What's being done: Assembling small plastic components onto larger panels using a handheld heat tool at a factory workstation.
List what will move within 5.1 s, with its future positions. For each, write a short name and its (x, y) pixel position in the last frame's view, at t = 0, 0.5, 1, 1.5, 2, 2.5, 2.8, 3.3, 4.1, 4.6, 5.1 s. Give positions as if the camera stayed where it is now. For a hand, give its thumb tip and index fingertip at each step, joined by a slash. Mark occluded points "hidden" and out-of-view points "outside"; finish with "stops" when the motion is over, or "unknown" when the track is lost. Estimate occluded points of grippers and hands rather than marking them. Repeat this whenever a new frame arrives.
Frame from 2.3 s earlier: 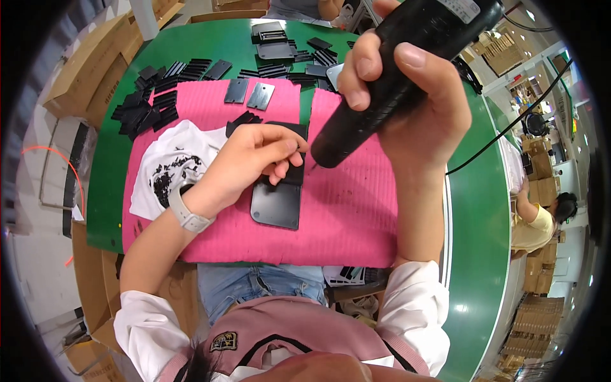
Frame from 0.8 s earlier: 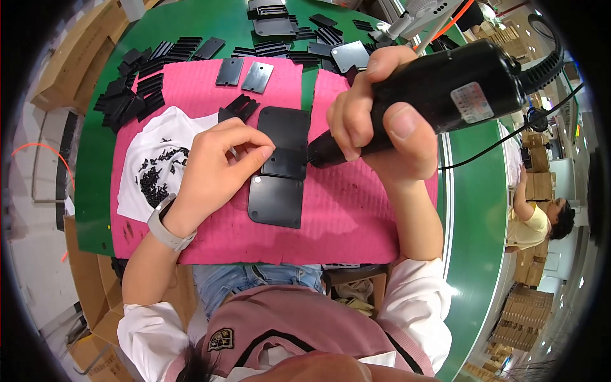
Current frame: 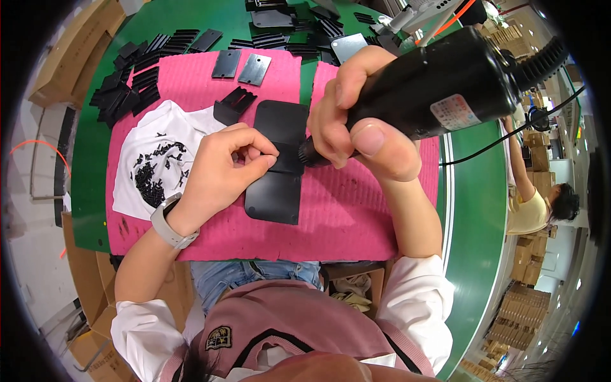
black electric screwdriver: (420, 95) (433, 106) (417, 112) (407, 102) (385, 87) (373, 68) (363, 62) (450, 117) (431, 157) stops
black hinged plastic panel: (280, 162) (280, 162) (280, 162) (280, 162) (281, 165) (281, 167) (281, 168) (280, 161) (223, 177) (76, 234) hidden
black hinged plastic panel: hidden (292, 33) (292, 33) (292, 33) (292, 33) (292, 33) (292, 33) (292, 33) (292, 33) (303, 34) (308, 34)
left hand: (268, 163)/(268, 155) (271, 152)/(268, 148) (276, 156)/(275, 152) (271, 148)/(269, 135) (265, 151)/(257, 123) (263, 153)/(254, 125) (263, 151)/(256, 121) (268, 169)/(253, 120) (242, 206)/(219, 138) (51, 238)/(52, 224) (117, 291)/(120, 288)
right hand: (353, 129)/(345, 93) (463, 110)/(415, 50) (493, 103)/(457, 48) (471, 79)/(430, 34) (313, 108)/(304, 69) (288, 102)/(289, 59) (277, 101)/(280, 58) (426, 115)/(407, 50) (247, 232)/(253, 196) (290, 112)/(282, 95) (295, 57)/(312, 16)

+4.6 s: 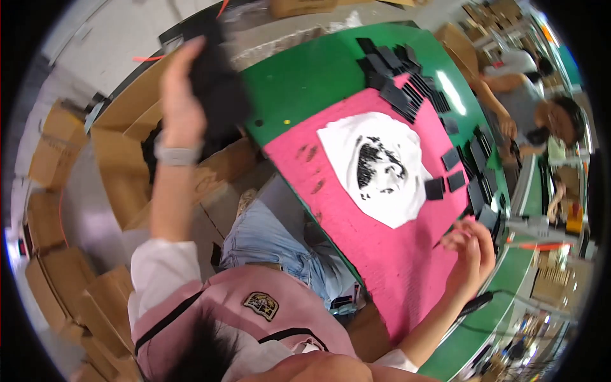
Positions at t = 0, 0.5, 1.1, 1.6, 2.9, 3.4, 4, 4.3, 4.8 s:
black electric screwdriver: (475, 305) (475, 305) (475, 305) (475, 305) (475, 305) (475, 305) (475, 305) (462, 302) (496, 289)
black hinged plastic panel: (481, 185) (473, 177) (473, 181) (448, 174) (436, 189) (425, 232) (414, 244) stops
small dark plate with holes: (456, 180) (456, 180) (456, 180) (456, 180) (440, 192) (428, 231) (425, 247) stops
left hand: (191, 47)/(205, 41) (140, 145)/(144, 145) (460, 166)/(458, 156) (452, 159)/(453, 161) (446, 172)/(446, 168) (417, 146)/(418, 139) (377, 158)/(380, 149) (385, 149)/(382, 143) (427, 178)/(418, 184)
right hand: (474, 238)/(469, 221) (456, 182)/(484, 169) (433, 207)/(490, 179) (432, 191)/(466, 167) (428, 207)/(448, 198) (417, 245)/(435, 236) (439, 271)/(451, 261) (466, 293)/(481, 300) (502, 289)/(501, 261)

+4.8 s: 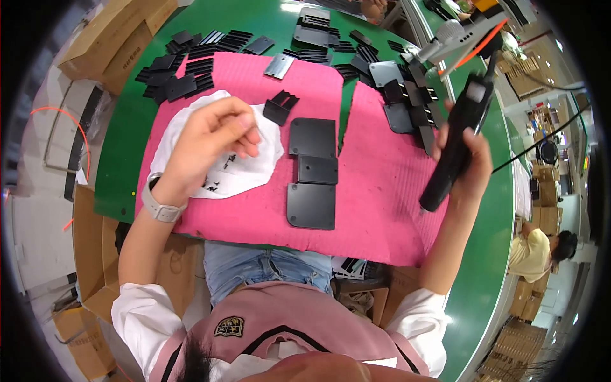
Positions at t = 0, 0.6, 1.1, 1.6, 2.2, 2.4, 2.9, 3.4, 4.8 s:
black electric screwdriver: (458, 138) (473, 152) (457, 150) (432, 126) (414, 113) (405, 107) (445, 131) (431, 138) (452, 137)
left hand: (251, 114)/(252, 126) (313, 155)/(315, 149) (313, 160)/(313, 153) (290, 163)/(286, 138) (301, 169)/(302, 142) (301, 171)/(305, 146) (291, 165)/(289, 139) (297, 177)/(298, 164) (302, 186)/(303, 153)
right hand: (469, 132)/(445, 103) (535, 203)/(512, 120) (521, 186)/(489, 118) (426, 144)/(383, 87) (328, 167)/(335, 120) (321, 175)/(330, 126) (481, 148)/(417, 90) (507, 151)/(463, 94) (435, 147)/(406, 107)

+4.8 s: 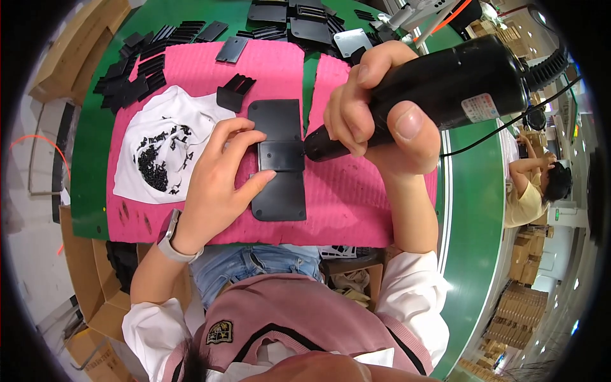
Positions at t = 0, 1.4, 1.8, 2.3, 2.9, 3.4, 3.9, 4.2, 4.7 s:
black electric screwdriver: (425, 98) hidden (426, 134) stops
black hinged plastic panel: (279, 159) (259, 156) (227, 156) (56, 232) hidden hidden hidden hidden hidden
black hinged plastic panel: hidden hidden (408, 89) (400, 78) (392, 67) (154, 94) (159, 107) (188, 129) (250, 142)
small dark plate with holes: (231, 50) (231, 50) (231, 50) (231, 50) (231, 50) (231, 50) (239, 40) (209, 123) (257, 139)
left hand: (264, 174)/(260, 138) (287, 164)/(263, 123) (238, 129)/(235, 128) (47, 226)/(51, 216) (80, 256)/(82, 250) (153, 103)/(167, 85) (148, 106)/(163, 91) (169, 118)/(191, 101) (152, 138)/(151, 123)
right hand: (402, 112)/(361, 67) (375, 131)/(401, 98) (262, 197)/(244, 176) (364, 97)/(380, 62) (391, 91)/(405, 69) (191, 119)/(194, 61) (235, 46)/(244, 33) (230, 130)/(210, 108) (271, 164)/(263, 138)

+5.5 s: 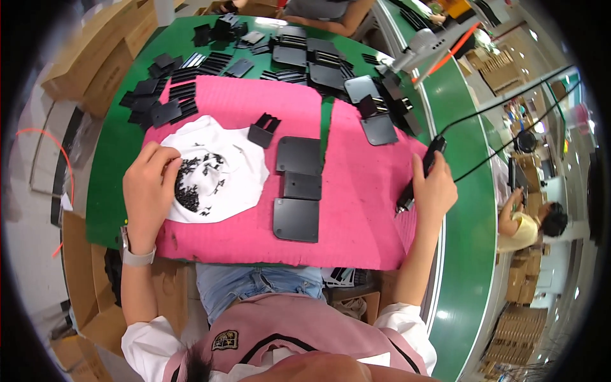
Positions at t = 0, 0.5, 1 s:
black electric screwdriver: (421, 174) (442, 159) (444, 174)
left hand: (177, 160)/(174, 156) (262, 169)/(266, 169) (301, 181)/(303, 179)
right hand: (413, 157)/(436, 156) (439, 160)/(435, 129) (503, 202)/(473, 133)

